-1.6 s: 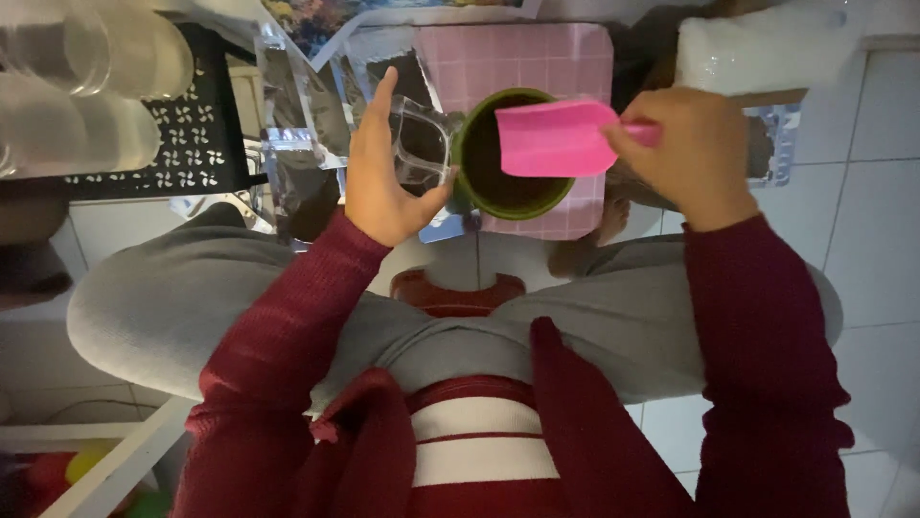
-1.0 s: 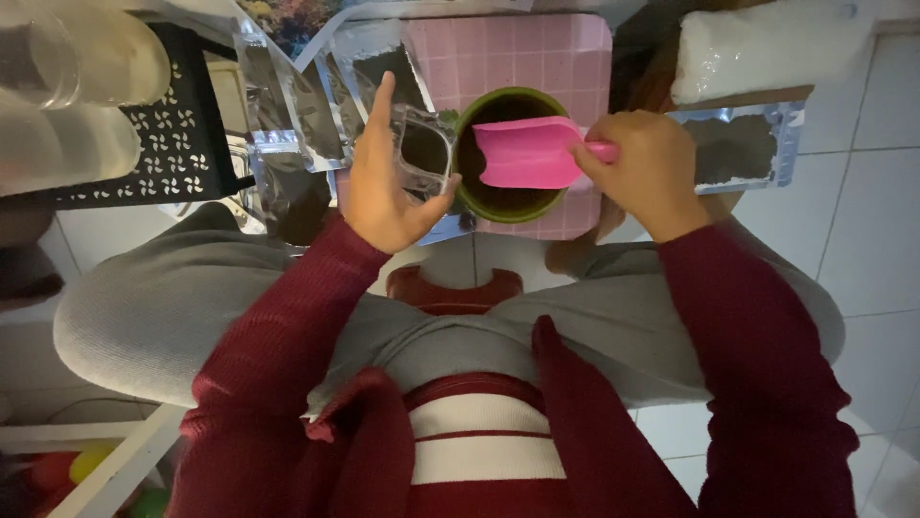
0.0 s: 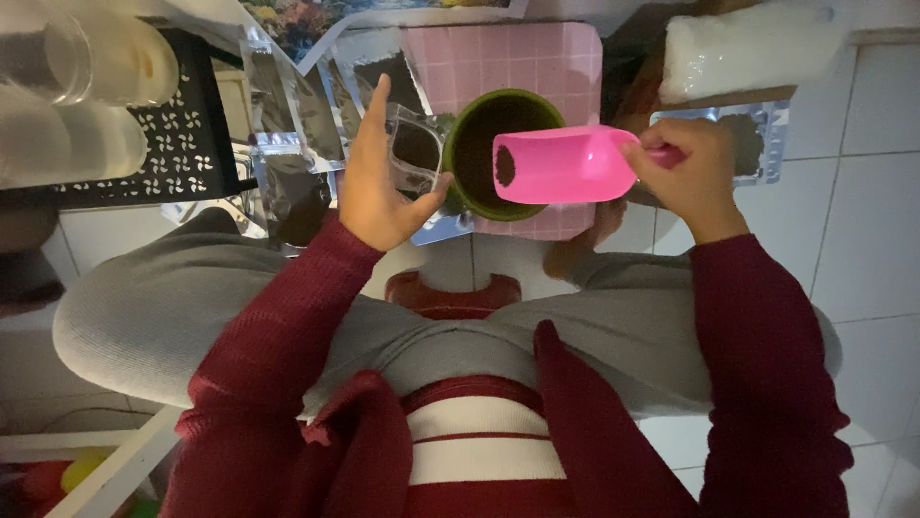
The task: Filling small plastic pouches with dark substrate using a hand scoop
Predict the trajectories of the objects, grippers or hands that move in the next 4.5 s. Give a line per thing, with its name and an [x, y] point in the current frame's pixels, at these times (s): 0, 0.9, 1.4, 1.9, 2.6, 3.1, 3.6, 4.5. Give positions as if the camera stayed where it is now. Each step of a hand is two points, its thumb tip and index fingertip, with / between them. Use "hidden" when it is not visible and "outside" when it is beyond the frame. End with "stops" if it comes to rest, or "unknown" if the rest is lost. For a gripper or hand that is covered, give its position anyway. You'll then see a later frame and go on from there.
pink plastic scoop: [572, 164] [603, 108] [545, 105] [522, 101] [517, 102] [516, 109] [516, 104] [562, 139]
clear zip pouch with substrate: [413, 152] [436, 159] [427, 154] [418, 153] stops
left hand: [452, 175]/[381, 81] [451, 191]/[420, 92] [468, 189]/[401, 78] [460, 184]/[385, 72] [458, 184]/[388, 76] [452, 186]/[396, 82] [449, 187]/[394, 82] [456, 186]/[397, 97]
right hand: [624, 144]/[643, 161] [691, 84]/[704, 125] [631, 63]/[644, 87] [606, 52]/[637, 84] [607, 49]/[635, 88] [602, 54]/[625, 103] [634, 50]/[638, 108] [600, 135]/[619, 134]

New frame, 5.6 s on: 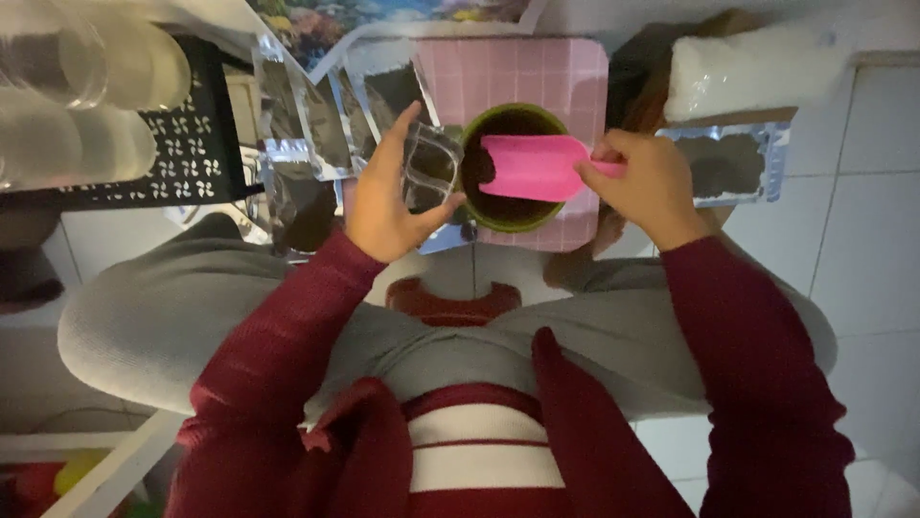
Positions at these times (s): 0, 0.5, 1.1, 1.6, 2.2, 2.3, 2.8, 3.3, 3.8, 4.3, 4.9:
pink plastic scoop: [542, 167] [594, 183] [636, 148] [628, 133] [589, 143] [576, 142] [535, 142] [527, 150] [590, 115] [519, 175] [472, 236]
clear zip pouch with substrate: [431, 168] [435, 171] [446, 179] [447, 175] [442, 171] [441, 171] [431, 162] [434, 167] [427, 151] [392, 142] [409, 141]
left hand: [461, 195]/[412, 101] [462, 199]/[427, 108] [460, 216]/[439, 118] [461, 212]/[436, 111] [478, 205]/[426, 104] [476, 204]/[423, 100] [464, 199]/[414, 94] [459, 196]/[414, 94] [462, 177]/[408, 85] [439, 163]/[364, 80] [420, 189]/[336, 80]
right hand: [578, 165]/[600, 164] [652, 174]/[660, 181] [698, 129]/[713, 143] [694, 115]/[714, 124] [659, 109]/[681, 124] [648, 108]/[672, 115] [611, 98]/[640, 119] [594, 109]/[634, 134] [654, 86]/[677, 90] [545, 144]/[561, 142] [409, 195]/[419, 118]

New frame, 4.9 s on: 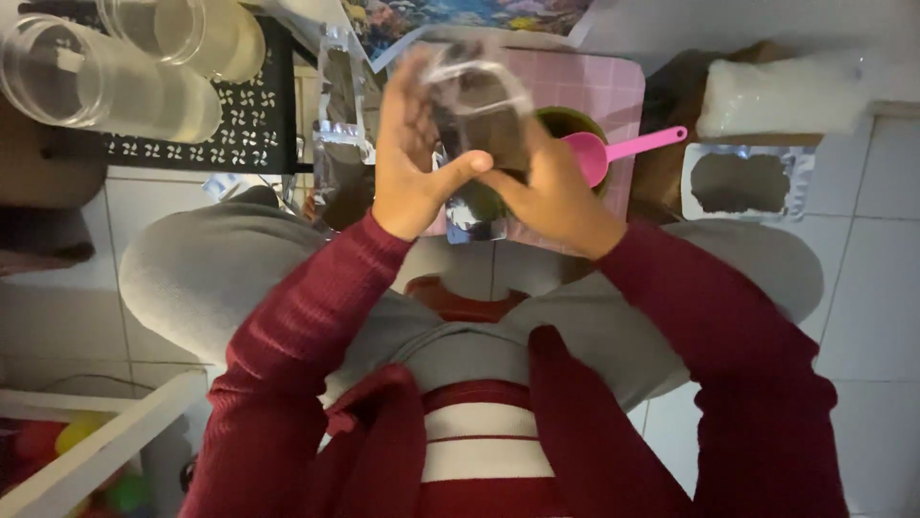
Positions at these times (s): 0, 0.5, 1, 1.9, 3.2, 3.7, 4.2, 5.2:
clear zip pouch with substrate: [479, 115] [523, 96] [516, 91] [518, 99] [517, 115] [524, 111] [528, 116] [474, 146]
left hand: [488, 155]/[423, 51] [503, 146]/[496, 119] [488, 136]/[494, 116] [463, 116]/[444, 155] [468, 116]/[436, 155] [464, 124]/[444, 162] [468, 126]/[446, 164] [528, 171]/[430, 66]
right hand: [470, 166]/[485, 100] [510, 151]/[524, 128] [541, 117]/[553, 146] [561, 113]/[550, 64] [566, 106]/[563, 129] [570, 114]/[569, 133] [577, 110]/[581, 155] [504, 179]/[489, 177]

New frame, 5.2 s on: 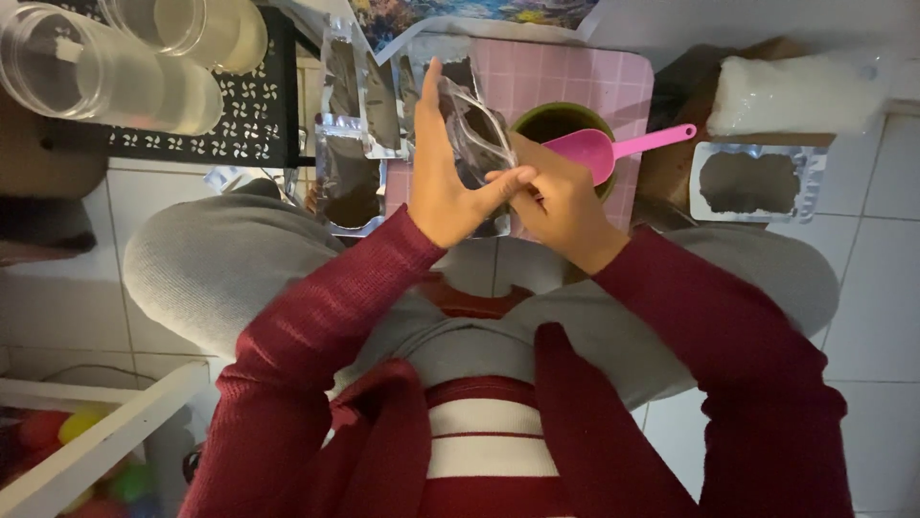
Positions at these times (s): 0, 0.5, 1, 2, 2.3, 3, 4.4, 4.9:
pink plastic scoop: [585, 154] [585, 154] [576, 167] [593, 158] [603, 161] [665, 146] [611, 114] [601, 114]
clear zip pouch with substrate: [477, 144] [481, 141] [460, 131] [468, 137] [473, 138] [482, 140] [496, 154] [492, 153]
left hand: [532, 170]/[432, 62] [520, 169]/[452, 75] [489, 164]/[446, 72] [496, 170]/[454, 77] [497, 170]/[459, 77] [498, 177]/[475, 78] [516, 183]/[493, 90] [509, 182]/[484, 87]
right hand: [507, 177]/[492, 175] [500, 184]/[489, 136] [592, 160]/[645, 165] [629, 147]/[665, 173] [644, 149]/[674, 176] [731, 143]/[770, 184] [691, 97]/[723, 120] [672, 101]/[710, 113]

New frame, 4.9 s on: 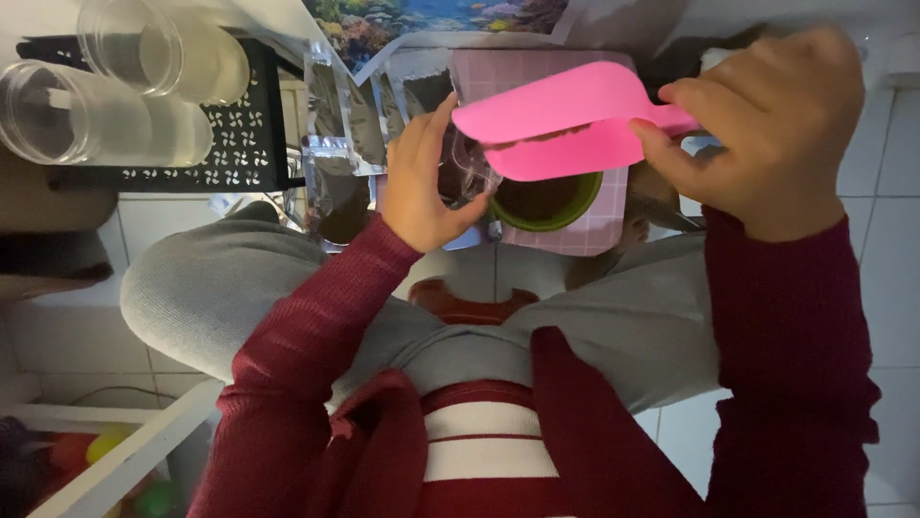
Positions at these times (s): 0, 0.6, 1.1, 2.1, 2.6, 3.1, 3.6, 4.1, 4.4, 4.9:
pink plastic scoop: [563, 121] [565, 124] [623, 102] [556, 168] [577, 176] [622, 160] [634, 140] [588, 137] [579, 134] [573, 134]
right hand: [633, 104]/[674, 113] [633, 102]/[671, 111] [686, 84]/[723, 105] [588, 159]/[616, 171] [624, 168]/[639, 180] [688, 147]/[702, 177] [716, 124]/[732, 150] [663, 114]/[699, 145] [660, 108]/[689, 141] [647, 112]/[679, 136]

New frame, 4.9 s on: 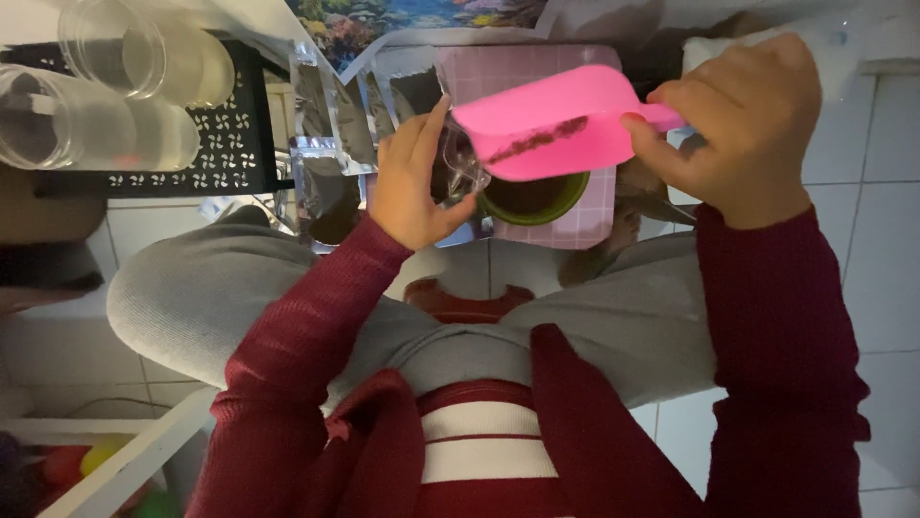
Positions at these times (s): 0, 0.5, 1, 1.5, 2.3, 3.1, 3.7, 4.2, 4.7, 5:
pink plastic scoop: [558, 122] [557, 122] [606, 114] [568, 149] [560, 157] [626, 134] [572, 119] [550, 124] [548, 118] [579, 95]
left hand: [474, 193]/[444, 100] [475, 190]/[446, 101] [463, 187]/[432, 96] [464, 177]/[432, 88] [459, 182]/[430, 89] [475, 180]/[446, 94] [480, 191]/[456, 105] [476, 192]/[445, 103] [475, 189]/[444, 103] [472, 185]/[439, 101]
right hand: [629, 97]/[663, 120] [631, 93]/[662, 128] [660, 104]/[684, 117] [597, 139]/[631, 153] [606, 146]/[617, 162] [698, 113]/[713, 139] [659, 95]/[680, 119] [618, 96]/[655, 115] [613, 92]/[648, 120] [656, 68]/[678, 87]

